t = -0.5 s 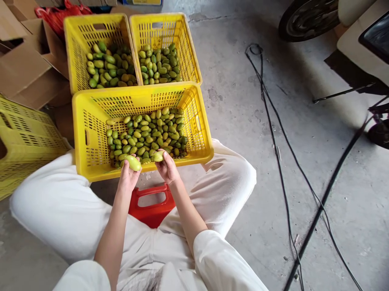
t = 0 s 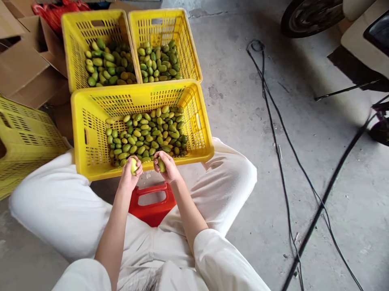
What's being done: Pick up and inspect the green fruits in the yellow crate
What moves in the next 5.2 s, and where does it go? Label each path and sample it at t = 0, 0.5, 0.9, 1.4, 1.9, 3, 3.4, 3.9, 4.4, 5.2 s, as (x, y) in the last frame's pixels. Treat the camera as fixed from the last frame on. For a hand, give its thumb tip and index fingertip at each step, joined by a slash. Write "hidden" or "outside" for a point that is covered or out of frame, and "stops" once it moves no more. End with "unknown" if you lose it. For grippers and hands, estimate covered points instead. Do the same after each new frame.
yellow-green fruit: (133, 166) (127, 160) (130, 171) (126, 169) (134, 167) (139, 165) (137, 163) (140, 169) stops
green oval fruit: (161, 164) (161, 157) (166, 160) (162, 158) (160, 156) (162, 154) (161, 155) (165, 162) (167, 163) (160, 161)
left hand: (133, 157)/(136, 159) (123, 155)/(127, 153) (126, 158)/(134, 166) (123, 156)/(128, 162) (132, 155)/(136, 161) (136, 160)/(140, 157) (132, 158)/(136, 156) (143, 161)/(145, 162) (147, 164)/(143, 161) (145, 159)/(143, 160)
right hand: (159, 152)/(157, 156) (162, 151)/(165, 152) (165, 149)/(164, 154) (166, 150)/(163, 149) (155, 156)/(157, 150) (167, 148)/(164, 146) (163, 148)/(163, 152) (162, 153)/(167, 152) (170, 147)/(165, 155) (158, 150)/(158, 155)

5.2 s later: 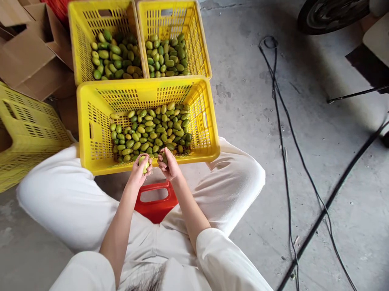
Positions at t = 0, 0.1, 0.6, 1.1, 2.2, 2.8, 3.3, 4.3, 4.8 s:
green oval fruit: (165, 158) (166, 159) (160, 153) (166, 159) (169, 152) (165, 154) (165, 158) (164, 153) (171, 93)
left hand: (150, 156)/(148, 157) (146, 154)/(148, 155) (149, 158)/(147, 155) (147, 156)/(146, 157) (143, 154)/(142, 152) stops
right hand: (163, 147)/(163, 152) (166, 146)/(162, 152) (161, 151)/(161, 147) (166, 149)/(166, 154) (166, 150)/(167, 147) (165, 149)/(164, 146) (168, 150)/(164, 150) (166, 149)/(165, 146) (187, 91)/(172, 86)

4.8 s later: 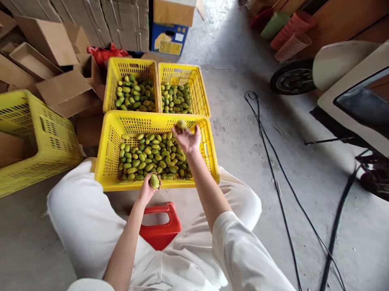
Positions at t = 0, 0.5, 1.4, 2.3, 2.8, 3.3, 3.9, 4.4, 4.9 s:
green oval fruit: hidden hidden hidden hidden hidden hidden (168, 165) (147, 171) (150, 169)
left hand: (152, 173)/(155, 174) (146, 174)/(150, 172) (150, 172)/(147, 170) (128, 162)/(127, 161) (133, 166)/(130, 164) (139, 163)/(137, 160) (170, 165)/(169, 162) (150, 167)/(150, 163) (150, 166)/(148, 163)
right hand: (195, 127)/(183, 121) (173, 170)/(177, 159) (175, 168)/(175, 171) (177, 171)/(176, 176) (177, 170)/(177, 176) (177, 170)/(177, 177) (171, 170)/(173, 160) (168, 169)/(175, 163) (178, 165)/(178, 163)

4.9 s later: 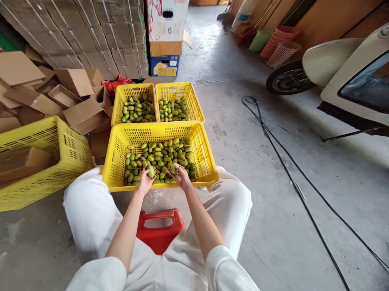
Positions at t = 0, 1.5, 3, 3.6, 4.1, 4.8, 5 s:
left hand: (151, 168)/(149, 166) (153, 167)/(155, 166) (155, 169)/(151, 167) (158, 172)/(152, 169) (153, 169)/(153, 167) stops

